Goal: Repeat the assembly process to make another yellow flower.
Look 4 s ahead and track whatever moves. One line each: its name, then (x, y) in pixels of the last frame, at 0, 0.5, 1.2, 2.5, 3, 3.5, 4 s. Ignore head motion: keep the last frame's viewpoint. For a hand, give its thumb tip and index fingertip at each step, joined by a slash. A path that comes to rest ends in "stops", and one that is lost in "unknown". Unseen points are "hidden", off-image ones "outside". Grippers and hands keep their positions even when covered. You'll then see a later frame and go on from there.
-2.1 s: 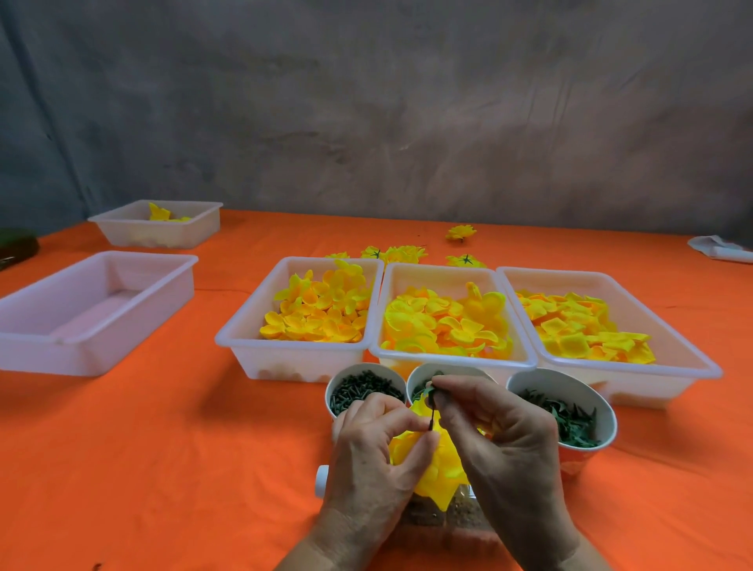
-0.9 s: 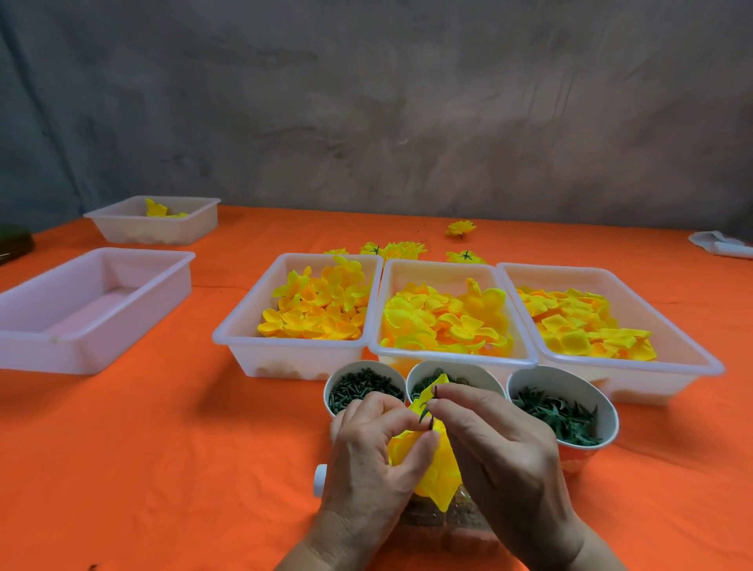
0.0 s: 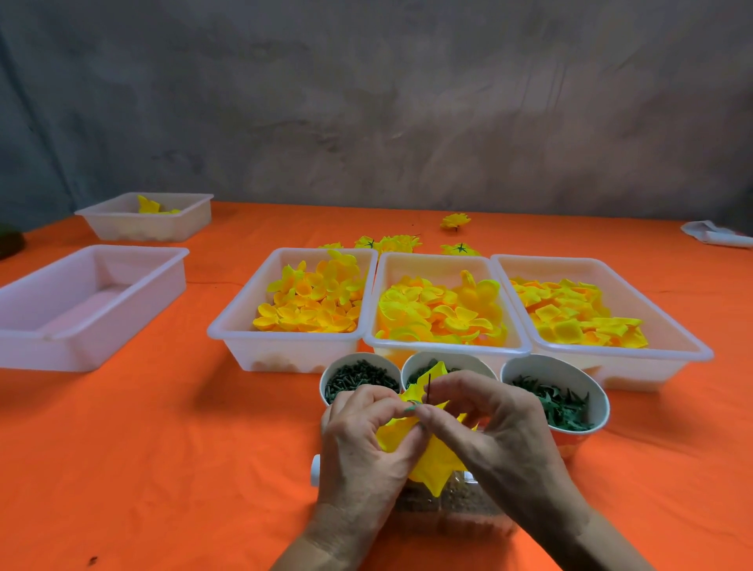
left hand: (435, 415)/(426, 413) (431, 433)/(418, 417) (428, 434)/(421, 419) (422, 416)/(424, 423) (412, 409)/(421, 422) stops
right hand: (409, 410)/(417, 406) (418, 410)/(415, 403) (411, 402)/(420, 410) (419, 410)/(413, 408) (426, 410)/(420, 405) (426, 414)/(423, 406) (431, 413)/(432, 413)

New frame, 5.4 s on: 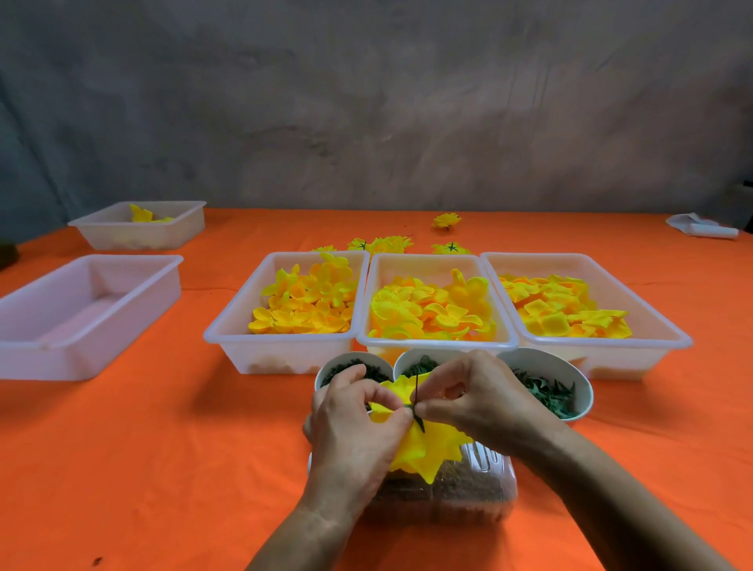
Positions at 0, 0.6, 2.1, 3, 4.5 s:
right hand: (407, 406)/(405, 404) (407, 409)/(409, 407) (420, 417)/(411, 402) (400, 412)/(411, 408) (406, 405)/(415, 409)

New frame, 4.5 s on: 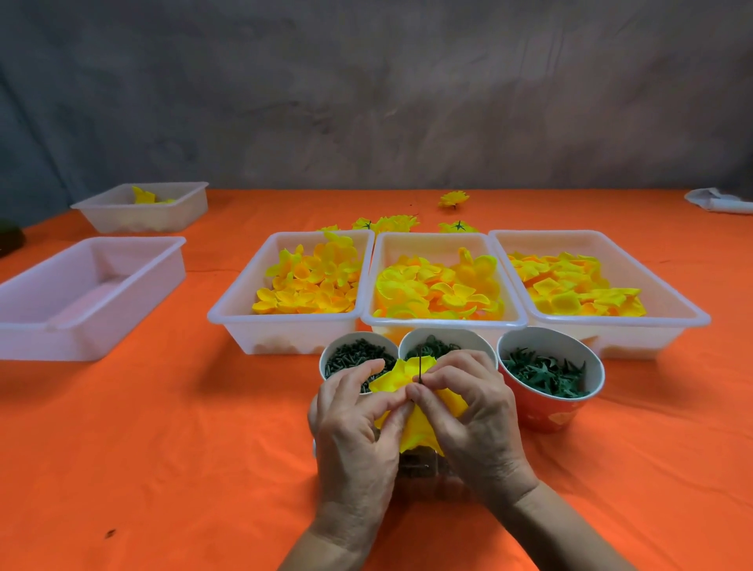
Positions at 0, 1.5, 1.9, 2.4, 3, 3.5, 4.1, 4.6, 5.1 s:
yellow artificial rose: (418, 406) (418, 409) (419, 400) (420, 403) (422, 403) (423, 397) (417, 400) (411, 399) (410, 385)
left hand: (413, 397)/(410, 378) (408, 392)/(410, 369) (425, 372)/(425, 368) (427, 370)/(422, 369) (434, 369)/(424, 377) (430, 372)/(424, 373) (422, 370)/(419, 361) (387, 431)/(381, 424) (422, 410)/(391, 381)
right hand: (411, 383)/(420, 387) (409, 390)/(416, 385) (414, 380)/(423, 393) (410, 385)/(410, 380) (409, 399)/(403, 385) (408, 392)/(419, 392) (411, 389)/(410, 394) (412, 375)/(412, 375) (410, 355)/(413, 356)

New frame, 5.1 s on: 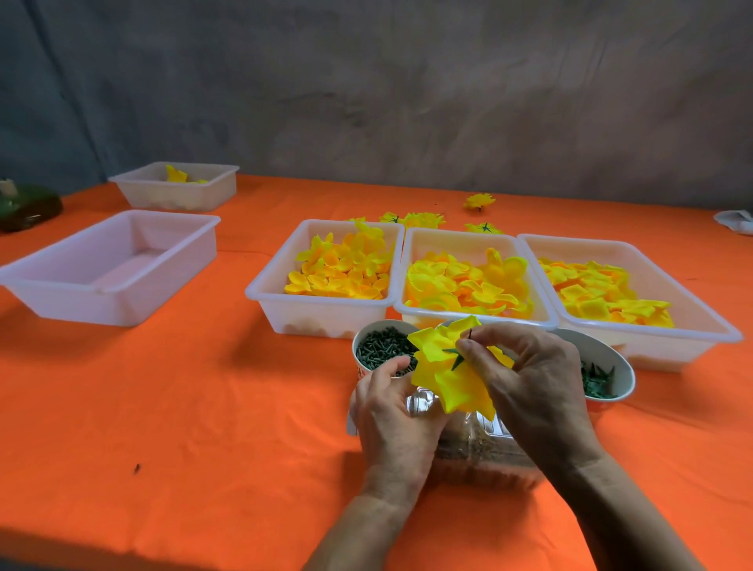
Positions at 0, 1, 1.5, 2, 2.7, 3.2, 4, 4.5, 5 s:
yellow artificial rose: (454, 369) (501, 292) (540, 296) (520, 309) (509, 290) (504, 287) (511, 291) (515, 306) (508, 308)
left hand: (457, 396)/(428, 366) (470, 387)/(463, 385) (480, 340)/(464, 329) (480, 286)/(471, 275) (474, 259)/(468, 246) (461, 272)/(461, 259) (465, 275)/(471, 277) (482, 271)/(483, 274) (503, 257)/(488, 276)
right hand: (455, 340)/(458, 341) (515, 277)/(512, 282) (533, 303)/(529, 303) (551, 329)/(498, 308) (514, 298)/(484, 288) (513, 295)/(495, 287) (504, 303)/(496, 277) (536, 310)/(495, 282) (499, 314)/(484, 298)

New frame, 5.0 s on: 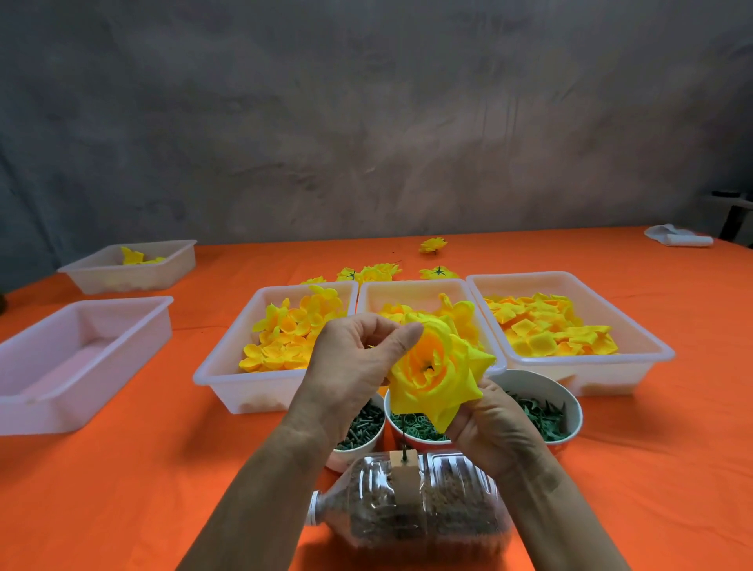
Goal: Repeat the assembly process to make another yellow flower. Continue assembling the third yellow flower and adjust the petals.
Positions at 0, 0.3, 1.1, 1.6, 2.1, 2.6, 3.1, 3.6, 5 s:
yellow artificial rose: (437, 370) (428, 363) (426, 355) (409, 366) (392, 340) (427, 268) (417, 257) (414, 250) (410, 281)
green star-shaped plastic calyx: hidden hidden hidden hidden hidden (420, 270) (412, 258) (406, 254) hidden
left hand: (419, 325)/(412, 342) (401, 327)/(400, 333) (393, 358)/(388, 363) (376, 343)/(378, 347) (355, 317)/(358, 313) (351, 313)/(360, 317) (355, 304)/(363, 310) (336, 307)/(344, 315) (301, 352)/(307, 361)
right hand: (433, 375)/(417, 361) (431, 374)/(422, 357) (427, 379)/(414, 365) (412, 371)/(400, 366) (391, 337)/(383, 335) (415, 281)/(417, 282) (408, 266)/(407, 267) (405, 260)/(400, 260) (405, 338)/(404, 342)

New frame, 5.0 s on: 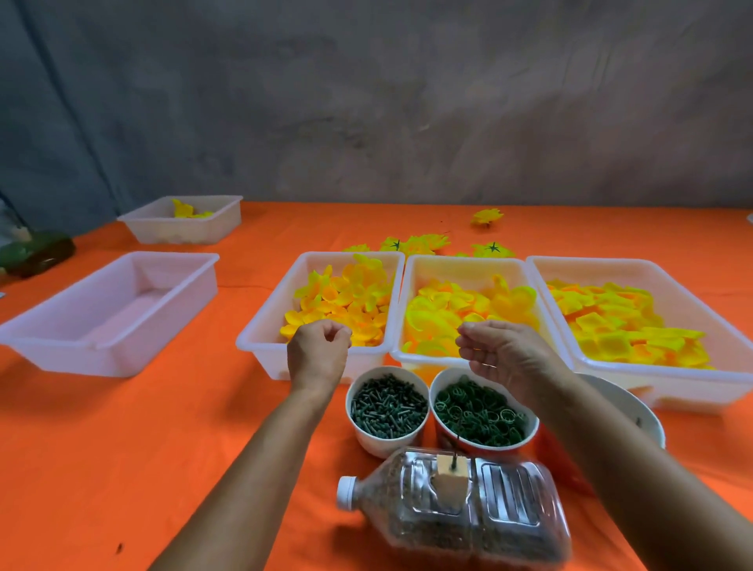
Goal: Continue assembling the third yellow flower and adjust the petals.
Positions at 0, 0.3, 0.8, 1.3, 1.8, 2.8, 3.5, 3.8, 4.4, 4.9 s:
small yellow petal layer: hidden hidden hidden hidden (359, 290) (353, 273) (340, 282) (353, 274) (351, 278) (361, 313)
left hand: (344, 329)/(350, 339) (354, 318)/(355, 318) (341, 327)/(339, 319) (351, 314)/(346, 310) (346, 318)/(353, 313) (354, 281)/(355, 285) (326, 285)/(329, 289) (342, 282)/(345, 282) (338, 284)/(337, 284) (354, 314)/(348, 303)
right hand: (459, 328)/(458, 332) (449, 317)/(450, 322) (390, 287)/(387, 292) (381, 285)/(376, 286) (370, 297)/(366, 296) (359, 282)/(358, 272) (349, 272)/(354, 280) (349, 280)/(351, 271) (351, 279)/(356, 275) (443, 273)/(440, 271)

